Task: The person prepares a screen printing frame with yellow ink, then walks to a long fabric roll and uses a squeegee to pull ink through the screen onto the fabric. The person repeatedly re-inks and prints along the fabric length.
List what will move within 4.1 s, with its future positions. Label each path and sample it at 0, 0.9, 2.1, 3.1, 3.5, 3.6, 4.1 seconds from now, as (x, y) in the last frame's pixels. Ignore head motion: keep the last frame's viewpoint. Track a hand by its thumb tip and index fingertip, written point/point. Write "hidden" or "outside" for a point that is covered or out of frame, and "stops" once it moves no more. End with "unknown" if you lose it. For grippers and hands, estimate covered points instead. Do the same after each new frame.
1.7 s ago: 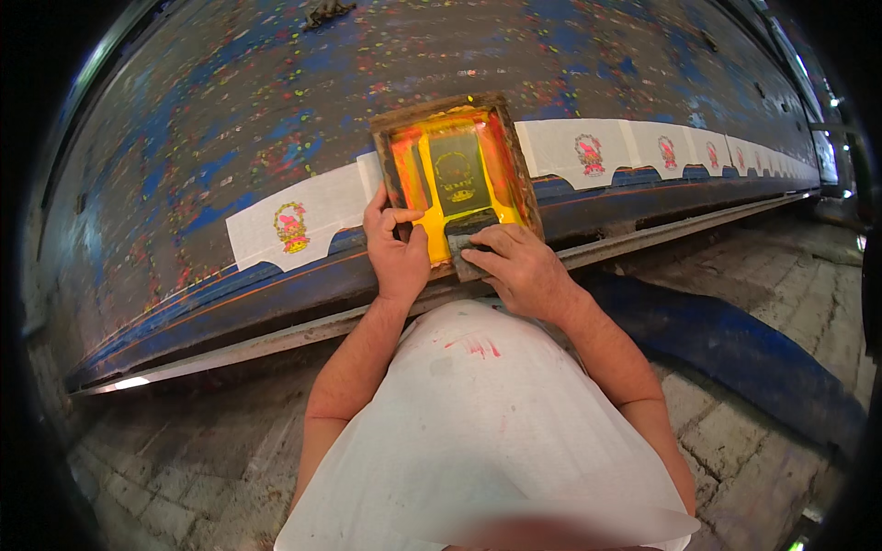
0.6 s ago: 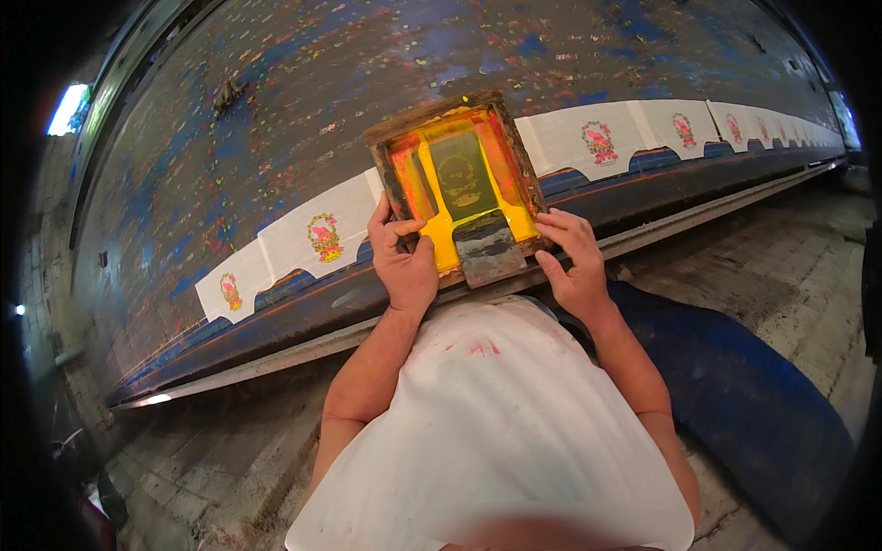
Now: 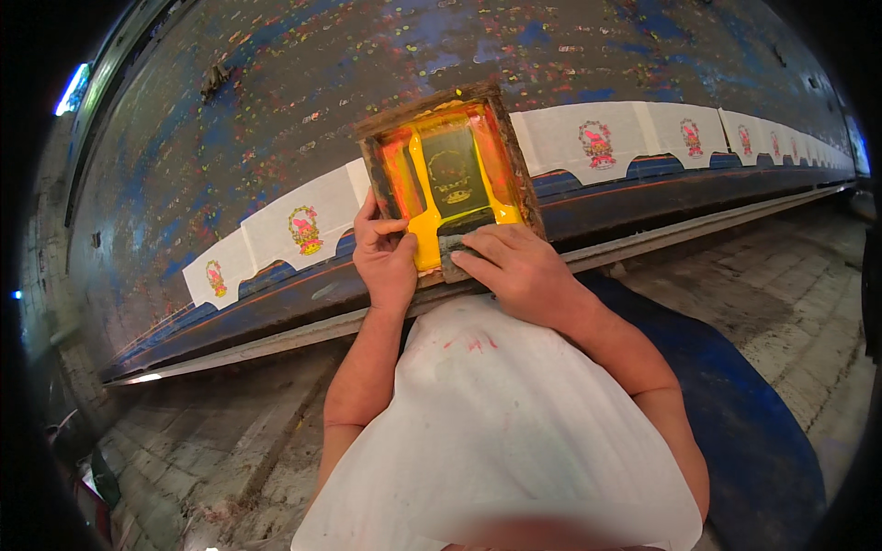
wooden screen printing frame: (451, 180) (455, 183) (454, 181) (584, 152) stops
gray squeegee: (469, 252) (456, 177) (484, 255) (617, 220) (624, 219) (628, 218) (601, 135)
left hand: (410, 234)/(404, 222) (417, 232)/(417, 228) (414, 230)/(414, 223) (545, 198)/(547, 187) (548, 200)/(553, 190) (549, 200)/(554, 192) (554, 199)/(561, 192)
right hand: (487, 272)/(464, 257) (484, 194)/(453, 177) (533, 250)/(535, 221) (637, 241)/(630, 223) (640, 228)/(625, 209) (645, 232)/(630, 215) (618, 141)/(599, 120)

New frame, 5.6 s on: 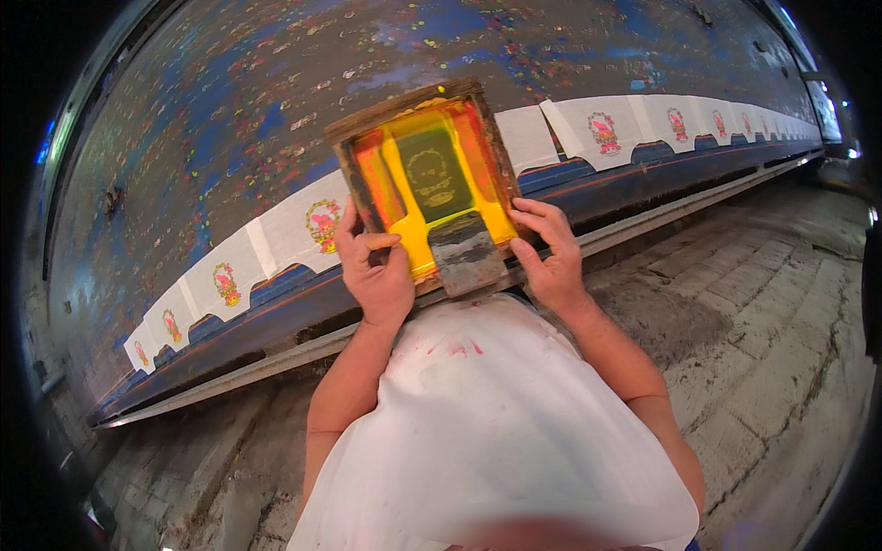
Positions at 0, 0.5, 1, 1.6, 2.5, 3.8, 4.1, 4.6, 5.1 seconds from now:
wooden screen printing frame: (427, 185) (469, 171) (469, 174) (474, 172) (475, 174) (587, 141) stops
gray squeegee: (466, 258) (498, 245) (498, 244) (502, 240) (497, 232) (544, 220) (550, 220) (556, 219) (523, 118)
left hand: (393, 240)/(394, 240) (433, 230)/(427, 225) (435, 232)/(431, 226) (439, 230)/(438, 229) (439, 225)/(441, 220) (557, 184)/(559, 175) (559, 186)/(560, 178) (561, 185)/(566, 180) (563, 182)/(571, 178)
right hand: (515, 242)/(515, 214) (534, 274)/(523, 252) (524, 253)/(502, 236) (529, 250)/(504, 232) (521, 247)/(492, 234) (647, 224)/(643, 206) (645, 212)/(633, 197) (646, 205)/(635, 189) (615, 117)/(596, 99)

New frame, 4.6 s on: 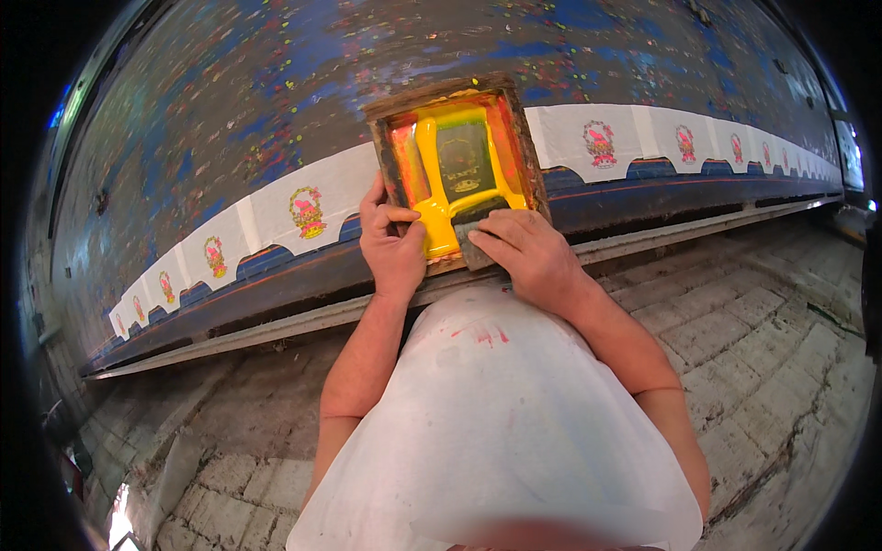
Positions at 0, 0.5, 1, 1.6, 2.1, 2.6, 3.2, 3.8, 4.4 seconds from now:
wooden screen printing frame: (459, 169) (458, 172) (462, 171) (526, 151) (597, 149) (582, 148) (585, 151) (586, 151) (596, 149)
gray squeegee: (482, 237) (463, 126) (490, 237) (512, 226) (512, 226) (522, 221) (533, 194) (536, 145) (534, 221)
left hand: (415, 221)/(414, 217) (416, 218)/(420, 215) (419, 218)/(422, 212) (477, 202)/(482, 200) (540, 188)/(543, 180) (542, 191)/(542, 181) (546, 188)/(551, 186) (550, 187)/(558, 185) (545, 185)/(552, 179)
right hand: (501, 253)/(479, 235) (478, 140)/(444, 122) (494, 259)/(471, 241) (589, 232)/(595, 205) (645, 235)/(651, 211) (632, 226)/(618, 207) (631, 197)/(617, 179) (616, 155)/(598, 138) (631, 235)/(633, 208)

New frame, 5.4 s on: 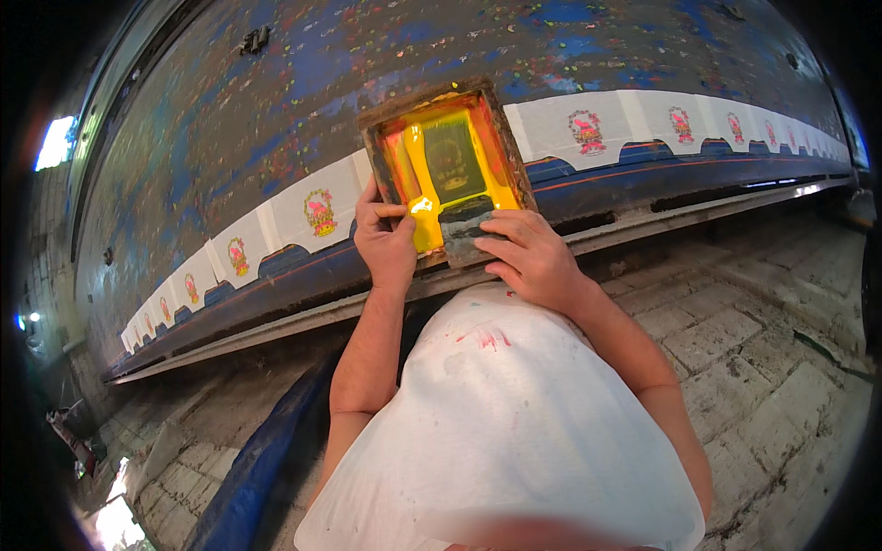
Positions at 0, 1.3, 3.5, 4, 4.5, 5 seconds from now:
wooden screen printing frame: (449, 169) (449, 172) (449, 175) (495, 149) (584, 135) (574, 138)
gray squeegee: (470, 234) (474, 161) (496, 241) (498, 226) (539, 219) (532, 217)
left hand: (407, 216)/(402, 210) (413, 218)/(413, 218) (410, 219)/(391, 184) (455, 205)/(455, 186) (539, 185)/(541, 170) (536, 185)/(539, 171)
right hand: (497, 265)/(484, 243) (467, 160)/(440, 145) (495, 273)/(480, 254) (549, 239)/(534, 224) (635, 220)/(628, 205) (627, 211)/(613, 194)

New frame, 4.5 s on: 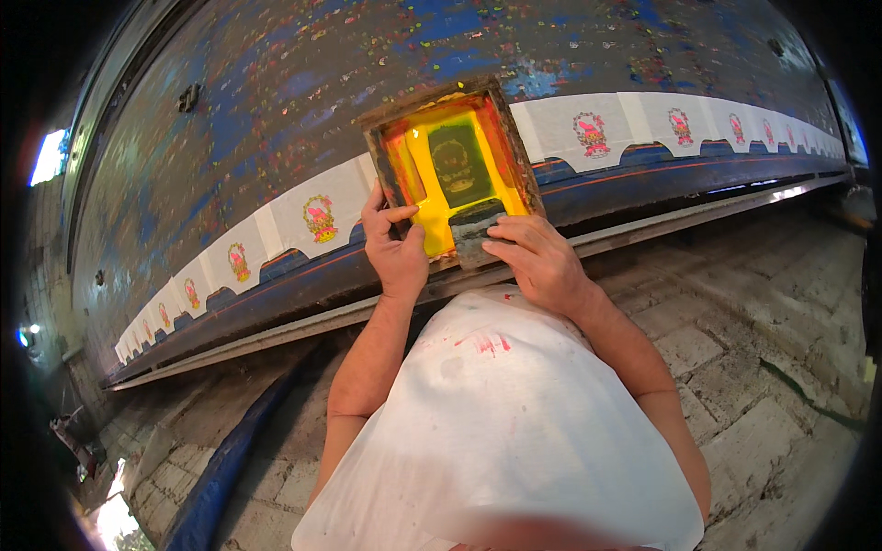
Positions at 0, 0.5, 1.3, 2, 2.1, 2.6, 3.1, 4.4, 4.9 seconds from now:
wooden screen printing frame: (452, 169) (455, 168) (458, 171) (458, 169) (459, 172) (494, 156) (587, 140) stops
gray squeegee: (480, 236) (471, 234) (475, 155) (509, 234) (508, 238) (516, 224) (516, 224) (534, 117) (561, 214)
left hand: (416, 225)/(413, 211) (415, 224)/(412, 212) (423, 222)/(423, 214) (425, 217)/(409, 192) (425, 220)/(414, 193) (452, 210)/(452, 192) (539, 183)/(541, 167) (548, 185)/(553, 178) (550, 185)/(555, 177)
right hand: (510, 258)/(493, 245) (493, 251)/(471, 236) (478, 157)/(450, 142) (492, 242)/(464, 227) (495, 256)/(469, 239) (568, 226)/(572, 197) (647, 216)/(653, 191) (604, 117)/(583, 100) (625, 199)/(607, 182)

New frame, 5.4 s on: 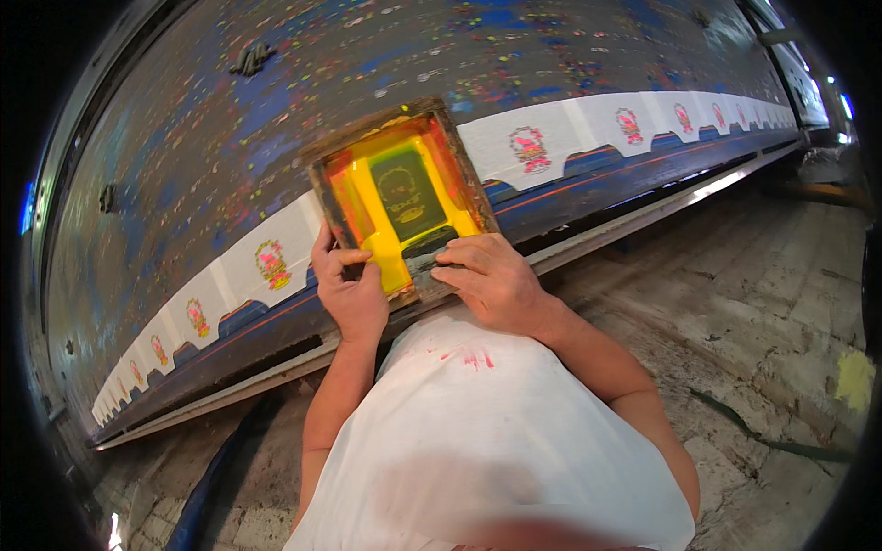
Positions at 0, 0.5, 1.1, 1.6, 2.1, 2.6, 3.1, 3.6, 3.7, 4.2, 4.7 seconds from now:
wooden screen printing frame: (404, 200) (524, 157) (517, 156) (521, 157) (525, 160) (523, 159) (593, 136) (613, 134) stops
gray squeegee: (437, 269) (489, 237) (490, 239) (510, 228) (483, 148) (510, 252) (527, 231) (543, 227) (543, 227) (559, 230) (544, 172)
left hand: (371, 256)/(368, 252) (479, 208)/(480, 199) (484, 211)/(483, 199) (488, 209)/(493, 202) (494, 207)/(499, 202) (490, 207)/(493, 201) (561, 180)/(569, 177) (591, 173)/(596, 164) (590, 173)/(595, 164) (592, 177)/(599, 170) (598, 176)/(605, 171)
right hand: (461, 285)/(442, 272) (579, 233)/(571, 222) (579, 226)/(563, 211) (580, 216)/(560, 200) (544, 133)/(519, 119) (579, 233)/(560, 218) (638, 209)/(635, 193) (671, 196)/(667, 182) (671, 195)/(666, 181) (675, 190)/(664, 174) (653, 150)/(641, 133)

